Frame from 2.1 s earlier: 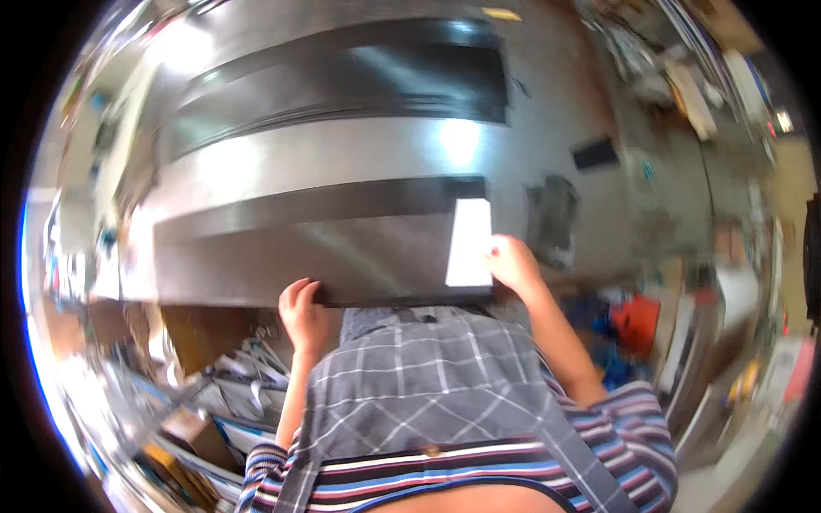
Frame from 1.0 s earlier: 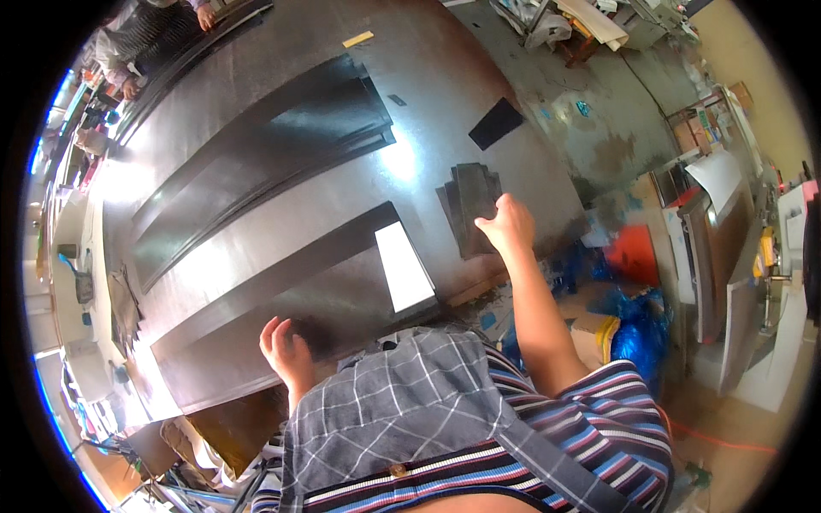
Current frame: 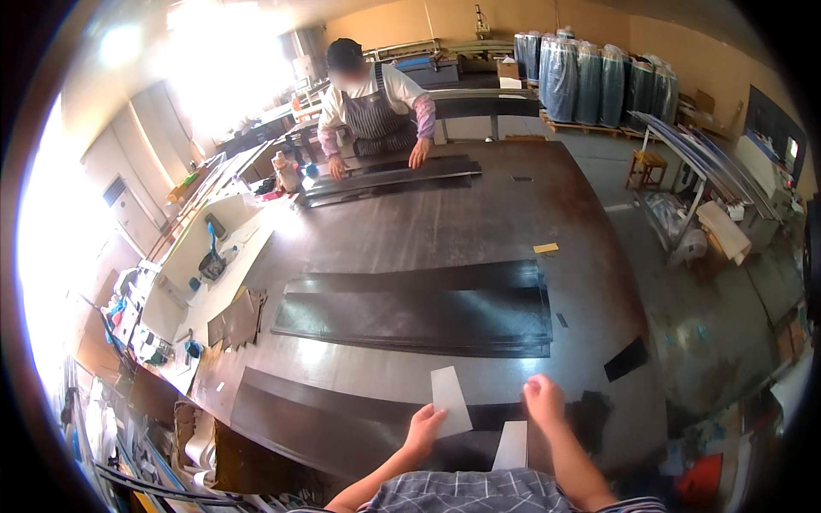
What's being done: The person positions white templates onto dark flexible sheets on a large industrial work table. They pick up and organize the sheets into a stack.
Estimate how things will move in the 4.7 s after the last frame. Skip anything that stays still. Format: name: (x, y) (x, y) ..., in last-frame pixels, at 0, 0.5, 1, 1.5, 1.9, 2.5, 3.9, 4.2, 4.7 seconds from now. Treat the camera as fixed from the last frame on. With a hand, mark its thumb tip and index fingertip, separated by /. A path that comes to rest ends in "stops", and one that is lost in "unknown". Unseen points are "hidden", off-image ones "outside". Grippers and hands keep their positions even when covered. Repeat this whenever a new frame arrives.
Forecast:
left hand: (444, 410)/(450, 407) (447, 417)/(450, 413) (449, 415)/(452, 411) (451, 415)/(454, 411) (452, 415)/(455, 410) (454, 415)/(457, 412) (468, 421)/(472, 392) (462, 333)/(464, 337) (457, 347)/(451, 341)
right hand: (527, 385)/(531, 382) (540, 378)/(545, 383) (540, 378)/(546, 383) (542, 376)/(548, 381) (543, 376)/(548, 380) (544, 375)/(549, 380) (498, 413)/(498, 385) (511, 320)/(500, 333) (527, 309)/(510, 323)

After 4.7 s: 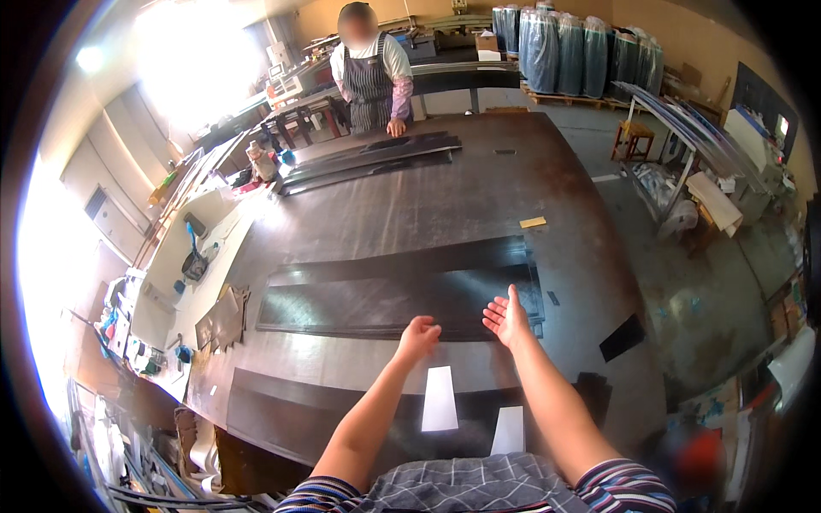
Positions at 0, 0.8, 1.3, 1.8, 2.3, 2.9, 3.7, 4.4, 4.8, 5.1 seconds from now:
small white tapered template: (439, 399) (446, 407) (458, 424) (411, 380) (470, 346) (523, 332) (515, 333) (520, 335) stops
long glossy dark sheet: (398, 299) (398, 299) (412, 296) (404, 283) (400, 334) (402, 338) (391, 339) (386, 330) stops
left hand: (440, 326)/(434, 320) (440, 388)/(438, 384) (452, 440)/(455, 434) (412, 405)/(406, 397) (455, 360)/(451, 361) (507, 339)/(503, 345) (501, 343)/(496, 348) (504, 346)/(503, 316) (392, 407)/(388, 396) (380, 423)/(371, 410)
right hand: (511, 285)/(495, 299) (544, 291)/(528, 300) (540, 273)/(536, 287) (531, 283)/(531, 285) (535, 340)/(550, 343) (550, 343)/(551, 353) (530, 353)/(546, 358) (536, 350)/(552, 355) (538, 347)/(551, 353) (545, 344)/(551, 349)

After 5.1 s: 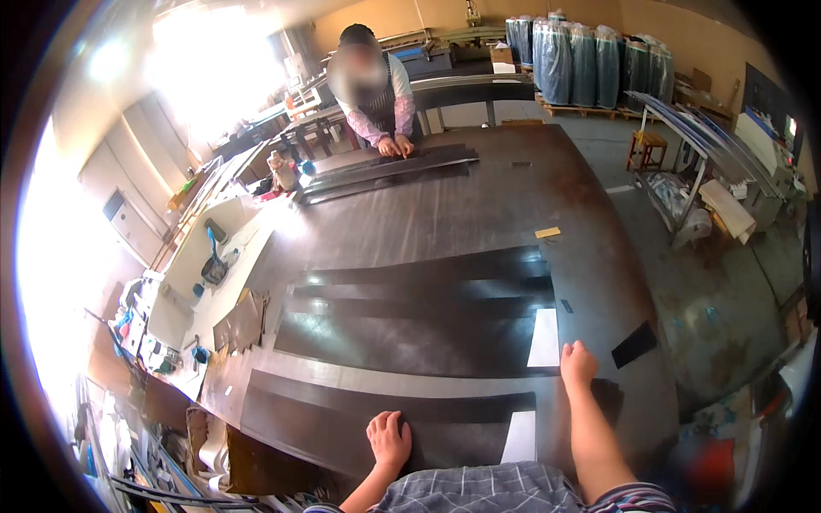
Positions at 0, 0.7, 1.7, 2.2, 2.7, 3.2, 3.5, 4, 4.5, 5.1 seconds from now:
stack of long dark sheets: (378, 430) (378, 430) (378, 430) (378, 430) (378, 430) (360, 420) (351, 424) (352, 420) (358, 433) (377, 433)
left hand: (406, 427)/(399, 415) (406, 426)/(398, 415) (407, 427)/(400, 415) (411, 421)/(403, 410) (327, 418)/(319, 409) (294, 446)/(295, 444) (295, 451)/(298, 447) (296, 449)/(301, 445) (284, 442)/(292, 444) (254, 408)/(246, 404)
right hand: (567, 348)/(573, 353) (566, 349)/(571, 355) (568, 349)/(573, 356) (574, 343)/(580, 349) (570, 404)/(574, 400) (345, 384)/(347, 370) (331, 382)/(332, 379) (345, 378)/(344, 371) (325, 396)/(324, 384) (541, 440)/(554, 440)

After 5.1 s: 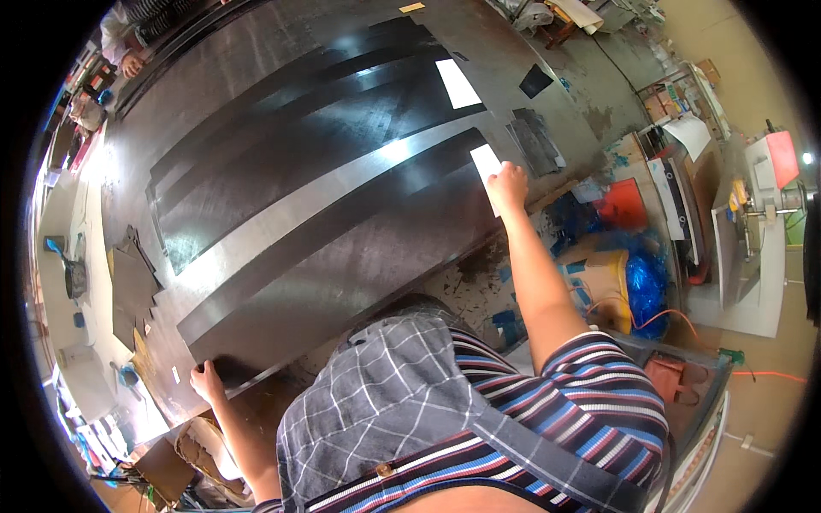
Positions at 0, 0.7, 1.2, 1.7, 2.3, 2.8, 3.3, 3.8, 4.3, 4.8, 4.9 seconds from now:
small white tapered template: (489, 173) (504, 148) (502, 160) (500, 171) (487, 176) (490, 183) stops
stack of long dark sheets: (340, 256) (276, 219) (311, 289) (302, 273) (327, 270) (312, 288) stops
large white template with black back: hidden hidden hidden hidden hidden (126, 290) (118, 295) (221, 337) (232, 339) (231, 339) (216, 349)
left hand: (207, 365)/(198, 370) (184, 374)/(168, 358) (180, 357)/(173, 351) (186, 364)/(169, 352) (201, 348)/(194, 353) (140, 311)/(136, 325) (129, 299)/(129, 303) (233, 393)/(225, 381) (221, 401)/(218, 395) (218, 394)/(216, 386) (221, 388)/(217, 378)
right hand: (493, 173)/(503, 170) (520, 139)/(519, 132) (520, 129)/(512, 121) (528, 154)/(526, 142) (511, 154)/(514, 157) (435, 201)/(445, 177) (278, 300)/(277, 286) (255, 328)/(257, 327) (265, 328)/(277, 325) stops

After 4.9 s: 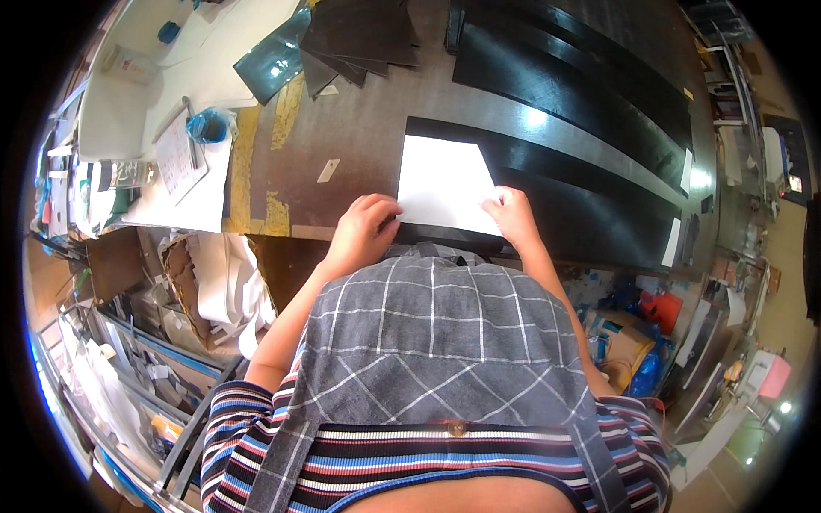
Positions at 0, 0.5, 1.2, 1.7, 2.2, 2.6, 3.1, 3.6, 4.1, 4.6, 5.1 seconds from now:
long glossy dark sheet: (593, 97) (593, 97) (593, 97) (593, 97) (608, 114) (609, 117) (608, 117) (610, 118) (610, 117) (620, 131) (644, 112)
large white template with black back: (446, 183) (446, 179) (468, 195) stops
large white template with black back: hidden hidden (349, 46) (446, 38) (520, 76) (509, 74) (503, 74) (502, 73) (498, 75) (507, 68) (619, 33)
left hand: (393, 224)/(399, 210) (413, 214)/(430, 198) (349, 33)/(346, 11) (426, 20)/(420, 19) (455, 50)/(452, 68) (459, 18)/(473, 41) (461, 19)/(465, 40) (461, 21)/(462, 42) (466, 30)/(467, 43) (474, 54)/(470, 32) (553, 5)/outside
right hand: (483, 201)/(496, 210) (477, 211)/(477, 191) (454, 219)/(449, 208) (498, 118)/(509, 86) (545, 92)/(548, 94) (538, 90)/(536, 94) (533, 91)/(531, 95) (532, 92)/(529, 95) (528, 93)/(527, 95) (557, 98)/(562, 107) (648, 169)/(648, 151)

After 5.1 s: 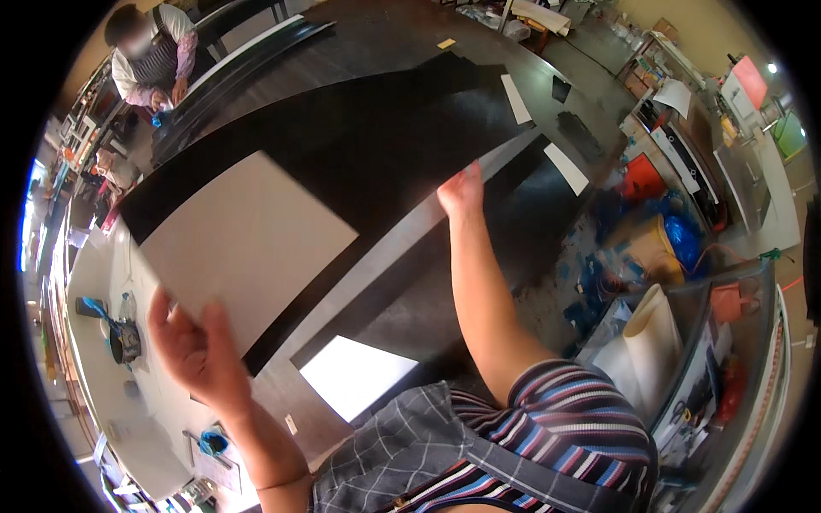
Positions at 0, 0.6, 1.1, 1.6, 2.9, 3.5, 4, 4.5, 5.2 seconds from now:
small white tapered template: (516, 99) (536, 157) (543, 157) (545, 145) stops
long glossy dark sheet: (404, 147) (411, 265) (414, 254) (404, 251) (412, 249) stops
large white template with black back: (244, 250) (302, 370) (299, 361) (291, 352) (280, 349) stops
large white template with black back: hidden hidden hidden hidden hidden (206, 294) (196, 292) (165, 277) (257, 176)
left hand: (213, 300)/(175, 277) (282, 389)/(265, 380) (278, 386)/(258, 377) (280, 368)/(260, 366) (247, 345)/(224, 338) (204, 281)/(192, 264) (184, 280)/(175, 263) (162, 268)/(163, 251) (208, 182)/(203, 173)
right hand: (479, 156)/(461, 144) (499, 242)/(497, 248) (498, 249)/(496, 259) (508, 231)/(511, 244) (393, 272)/(401, 265) (309, 341)/(323, 342) (307, 343)/(319, 344) (258, 285)/(232, 255) (283, 171)/(293, 170)

